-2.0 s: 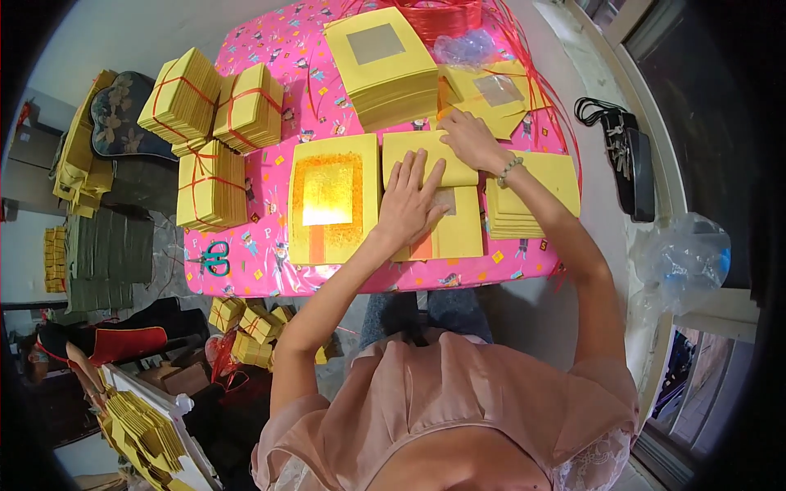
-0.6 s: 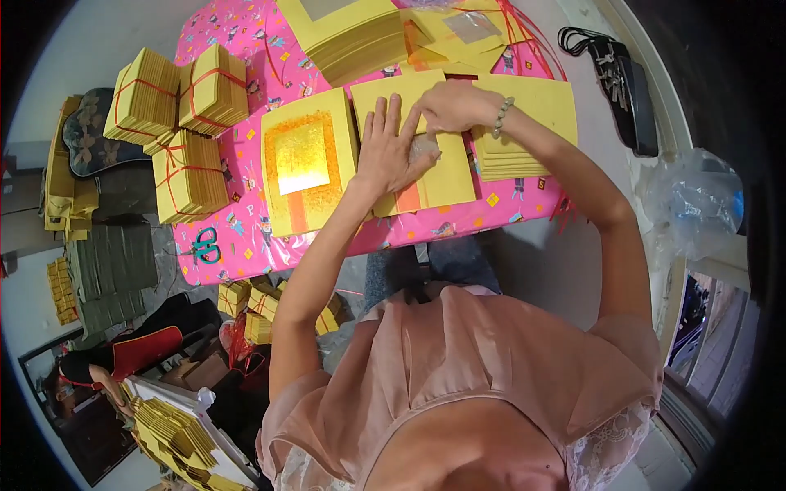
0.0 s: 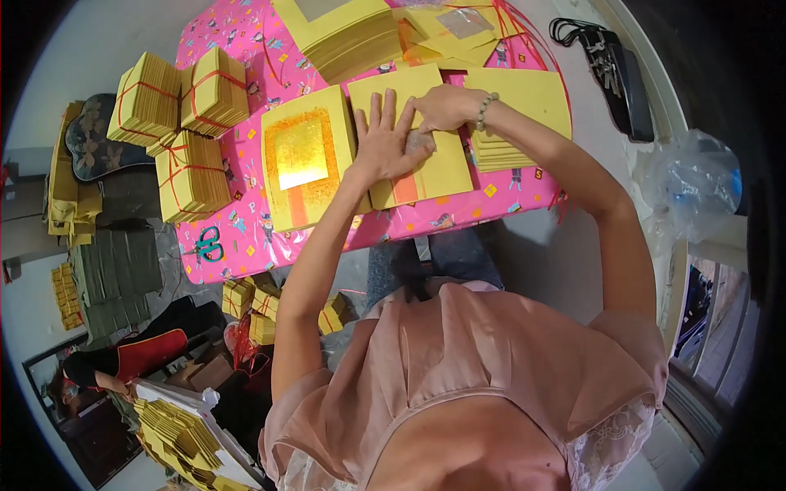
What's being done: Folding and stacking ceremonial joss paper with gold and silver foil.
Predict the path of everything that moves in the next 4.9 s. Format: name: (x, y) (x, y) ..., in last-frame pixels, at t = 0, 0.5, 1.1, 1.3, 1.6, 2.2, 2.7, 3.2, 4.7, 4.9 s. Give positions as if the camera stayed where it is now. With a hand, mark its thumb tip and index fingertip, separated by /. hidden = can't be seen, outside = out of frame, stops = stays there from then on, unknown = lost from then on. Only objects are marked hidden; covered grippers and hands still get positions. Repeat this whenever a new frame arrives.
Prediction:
folded yellow joss paper bundle: (397, 99) (397, 96) (397, 68) (432, 58) (503, 86) (516, 110) (509, 115) (503, 118) (519, 97) (519, 97)
left hand: (431, 152)/(411, 99) (423, 138)/(406, 95) (384, 94)/(391, 63) (419, 86)/(439, 49) (485, 114)/(510, 85) (501, 147)/(517, 113) (500, 156)/(513, 120) (463, 155)/(475, 121) (395, 203)/(393, 176) (393, 203)/(390, 179)
right hand: (425, 133)/(425, 114) (417, 124)/(413, 102) (429, 66)/(443, 43) (480, 60)/(497, 45) (544, 90)/(550, 75) (547, 116)/(551, 103) (526, 114)/(533, 83) (508, 124)/(508, 91) (454, 188)/(454, 167) (451, 192)/(454, 175)

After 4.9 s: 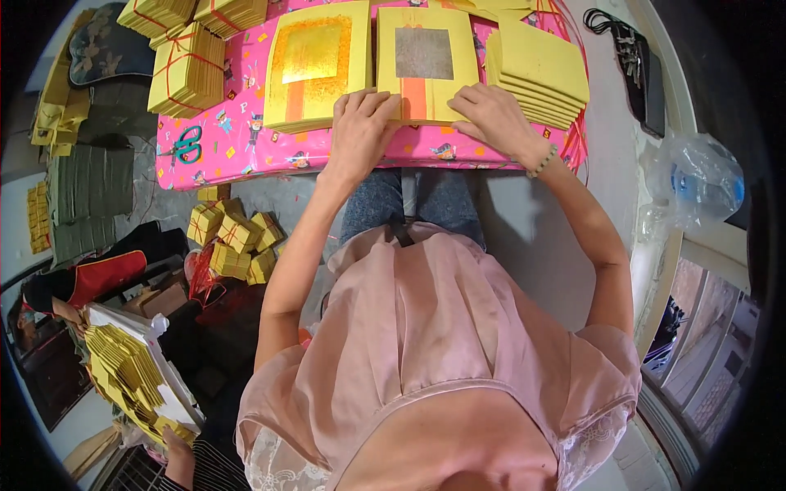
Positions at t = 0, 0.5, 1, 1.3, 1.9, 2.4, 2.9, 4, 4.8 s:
left hand: (395, 123)/(398, 96) (401, 121)/(399, 107) (403, 118)/(399, 106) (400, 115)/(402, 105) (412, 116)/(415, 92) (408, 107)/(421, 83) (411, 116)/(425, 91) (417, 120)/(432, 96) (417, 40)/(413, 16)
right hand: (457, 126)/(463, 110) (460, 112)/(464, 105) (460, 108)/(464, 104) unknown

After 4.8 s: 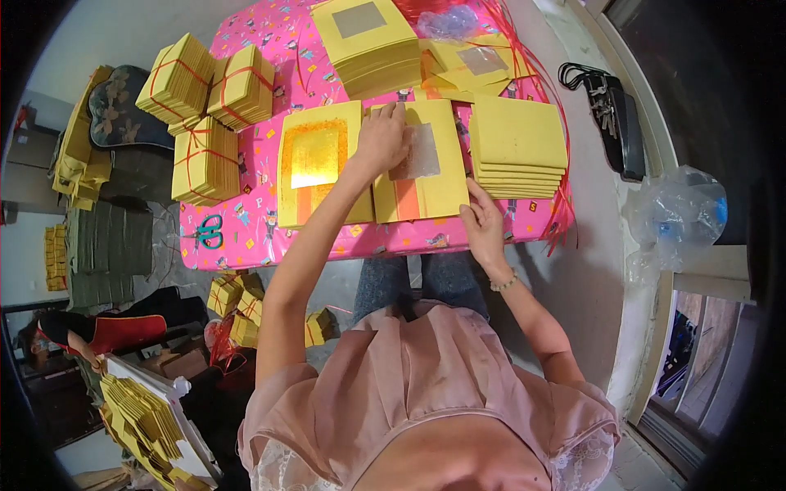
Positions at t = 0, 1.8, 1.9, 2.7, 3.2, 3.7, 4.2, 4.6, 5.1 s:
yellow joss paper bundle with silver foil: (415, 158) (415, 156) (414, 157) (416, 158) (416, 154) (414, 143) (415, 129) stops
left hand: (409, 133)/(403, 108) (443, 229)/(438, 182) (440, 230)/(436, 182) (436, 218)/(441, 179) (439, 208)/(444, 179) (426, 185)/(430, 151) (436, 174)/(433, 129) unknown
right hand: (463, 206)/(469, 179) (462, 208)/(464, 181) (463, 207)/(465, 181) (462, 207)/(467, 182) (465, 209)/(467, 178) (457, 171)/(457, 161) (440, 111)/(440, 101) stops

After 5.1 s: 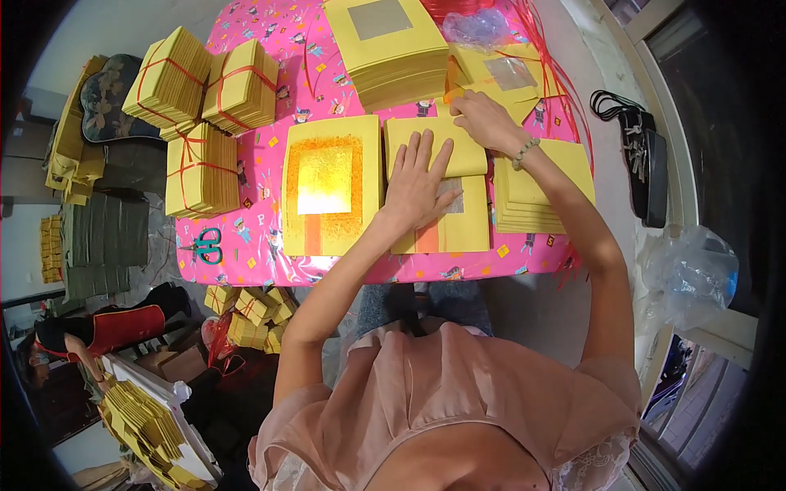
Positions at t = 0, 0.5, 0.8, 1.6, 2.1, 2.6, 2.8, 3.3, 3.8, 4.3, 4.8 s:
yellow joss paper bundle with silver foil: (436, 150) (436, 148) (430, 146) (432, 148) (432, 148) (431, 138) (451, 115) (544, 158) (541, 175) (538, 178) (534, 182)
right hand: (457, 122)/(459, 113) (458, 121)/(462, 114) (448, 156)/(454, 149) (458, 177)/(467, 173) (448, 178)/(443, 148) (453, 155)/(462, 140) (479, 119)/(495, 101) (570, 160)/(581, 139) (562, 181)/(575, 159) (565, 185)/(577, 161) (541, 191)/(551, 159)

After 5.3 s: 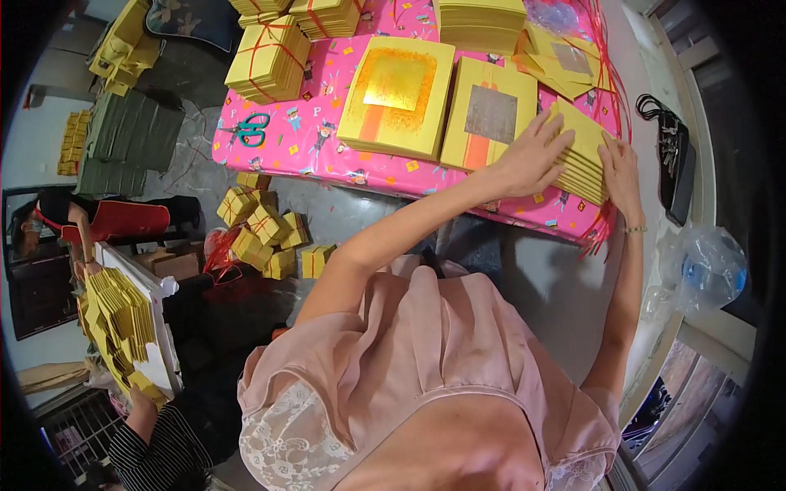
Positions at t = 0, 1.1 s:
left hand: (559, 171)/(569, 132) (338, 114)/(361, 110)
right hand: (601, 149)/(604, 133) (433, 124)/(453, 96)

